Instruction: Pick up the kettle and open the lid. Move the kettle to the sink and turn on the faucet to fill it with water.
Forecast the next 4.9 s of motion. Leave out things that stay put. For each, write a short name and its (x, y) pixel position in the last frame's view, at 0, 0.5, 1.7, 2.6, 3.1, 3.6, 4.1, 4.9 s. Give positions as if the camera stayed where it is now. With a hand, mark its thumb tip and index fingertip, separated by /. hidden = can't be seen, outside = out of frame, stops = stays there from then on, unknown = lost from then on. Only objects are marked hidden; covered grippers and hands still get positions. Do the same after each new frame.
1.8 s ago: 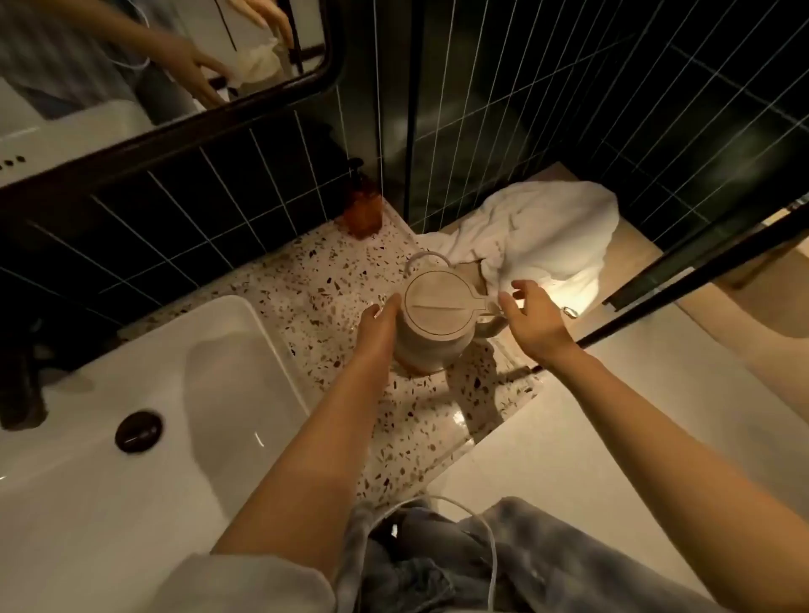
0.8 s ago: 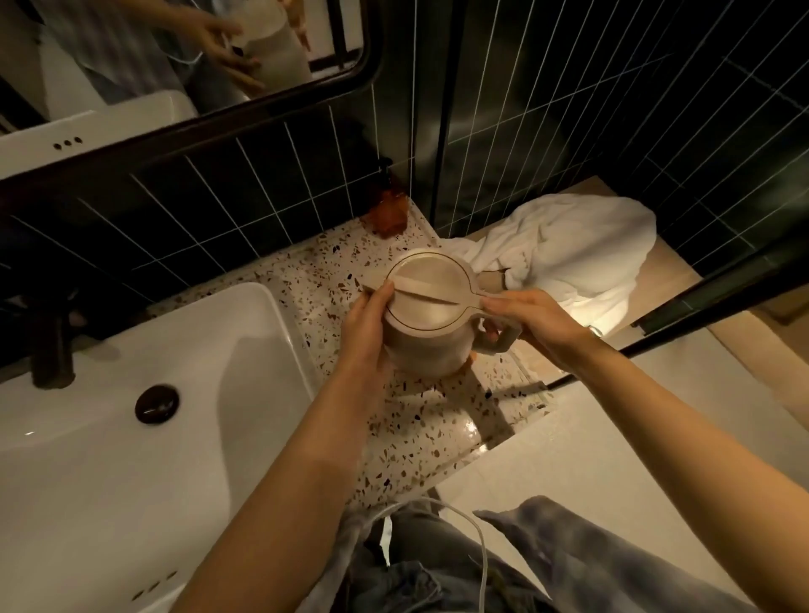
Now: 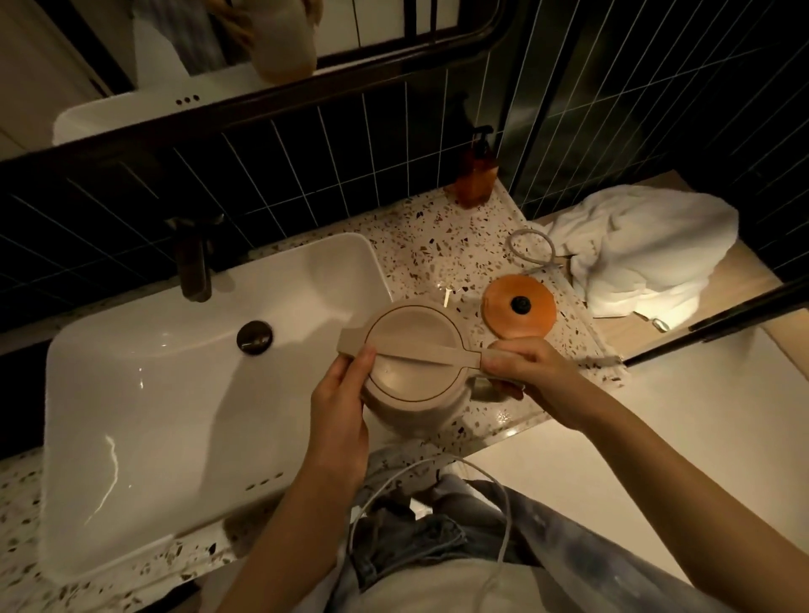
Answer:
beige electric kettle with hinged lid: (416, 368) (414, 373) (396, 354) (410, 367) (302, 330) (237, 358) (220, 329) (228, 327)
left hand: (376, 351)/(373, 332) (372, 355)/(373, 339) (453, 348)/(424, 295) (359, 334)/(369, 329) (236, 303)/(267, 303) (184, 313)/(214, 321) (181, 295)/(191, 295) (179, 299)/(153, 276)
right hand: (482, 360)/(492, 384) (487, 375)/(480, 395) (485, 368)/(471, 386) (492, 361)/(465, 370) (363, 292)/(362, 320) (278, 298)/(265, 317) (258, 282)/(256, 297) (272, 289)/(274, 305)

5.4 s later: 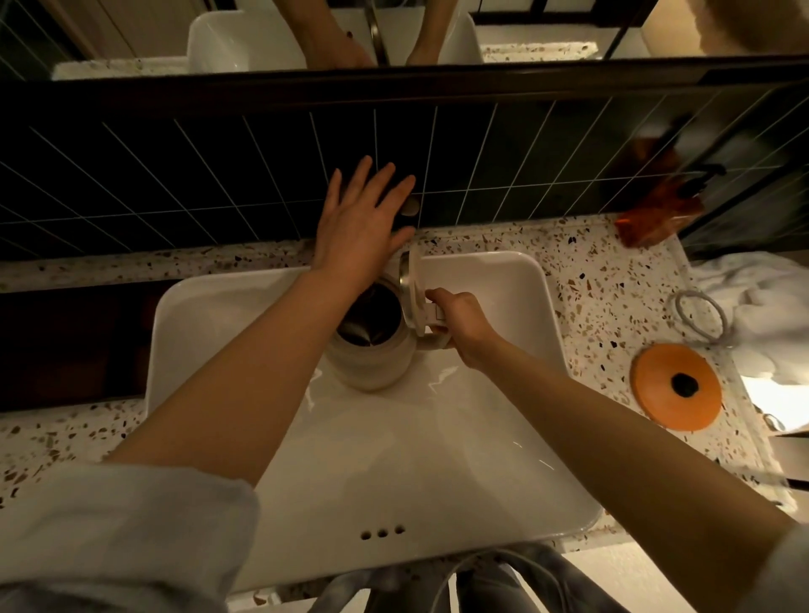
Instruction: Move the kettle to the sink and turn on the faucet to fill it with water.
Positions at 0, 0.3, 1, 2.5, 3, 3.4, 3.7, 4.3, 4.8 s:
dark metal faucet lever: (403, 204) (399, 196) (370, 190) stops
left hand: (409, 223)/(405, 173) (405, 205)/(399, 166) (302, 287)/(285, 282) (325, 294)/(339, 302) (325, 296)/(336, 304) (327, 297)/(337, 304) (328, 298)/(338, 304) (330, 294)/(340, 303) (314, 299)/(325, 305)
right hand: (427, 293)/(422, 311) (431, 293)/(429, 308) (434, 292)/(430, 306) (429, 290)/(414, 324) (430, 300)/(434, 328) (431, 302)/(431, 326) (432, 303)/(435, 326) (433, 300)/(439, 320) (436, 300)/(439, 318)

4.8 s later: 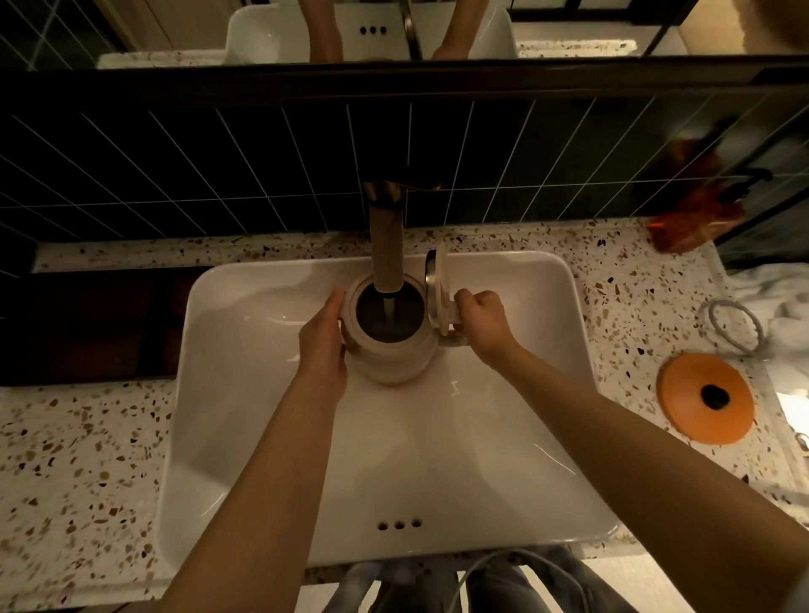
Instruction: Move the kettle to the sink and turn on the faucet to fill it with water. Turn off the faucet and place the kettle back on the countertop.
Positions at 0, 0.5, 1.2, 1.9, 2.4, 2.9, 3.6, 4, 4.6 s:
beige electric kettle with hinged lid: (391, 329) (391, 330) (390, 329) (391, 328) (391, 330) (387, 330) (411, 378) (529, 417) (682, 495)
dark metal faucet lever: (403, 186) (403, 186) (403, 186) (412, 187) (420, 194) (409, 198) stops
left hand: (342, 291)/(351, 297) (340, 286)/(353, 306) (337, 223)/(332, 170) (374, 224)/(409, 172) (390, 235)/(408, 187) (315, 306)/(354, 305) (357, 358)/(378, 351) (462, 406)/(479, 385) (652, 489)/(633, 445)
right hand: (462, 298)/(465, 315) (461, 297)/(464, 315) (456, 292)/(458, 313) (455, 290)/(458, 311) (458, 291)/(457, 313) (453, 297)/(450, 318) (485, 359)/(476, 383) (621, 399)/(624, 440) (783, 485)/(743, 514)

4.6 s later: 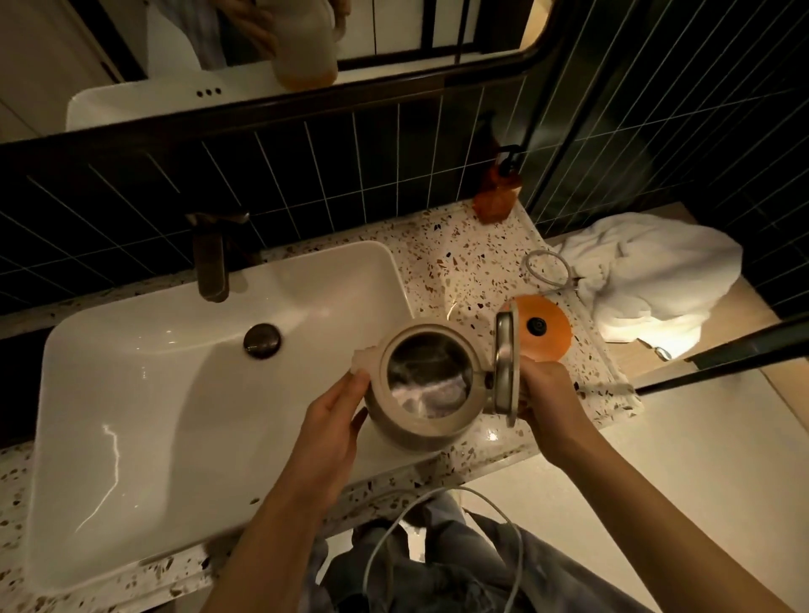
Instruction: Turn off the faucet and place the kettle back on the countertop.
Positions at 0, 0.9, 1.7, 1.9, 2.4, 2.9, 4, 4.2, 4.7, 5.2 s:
beige electric kettle with hinged lid: (426, 383) (447, 390) (462, 386) (462, 389) (456, 392) (453, 392) (569, 308) stops
left hand: (368, 374)/(388, 357) (422, 346)/(415, 294) (463, 385)/(472, 345) (458, 389)/(468, 343) (438, 394)/(448, 352) (419, 372)/(399, 334) (555, 292)/(533, 278) (555, 291)/(532, 274) (557, 290)/(542, 276) (563, 289)/(536, 278)
right hand: (496, 357)/(493, 390) (515, 365)/(514, 396) (521, 369)/(513, 387) (519, 369)/(508, 392) (523, 373)/(511, 393) (520, 375)/(509, 395) (633, 298)/(658, 319) (628, 293)/(660, 314) (629, 294)/(649, 312) (628, 290)/(622, 303)

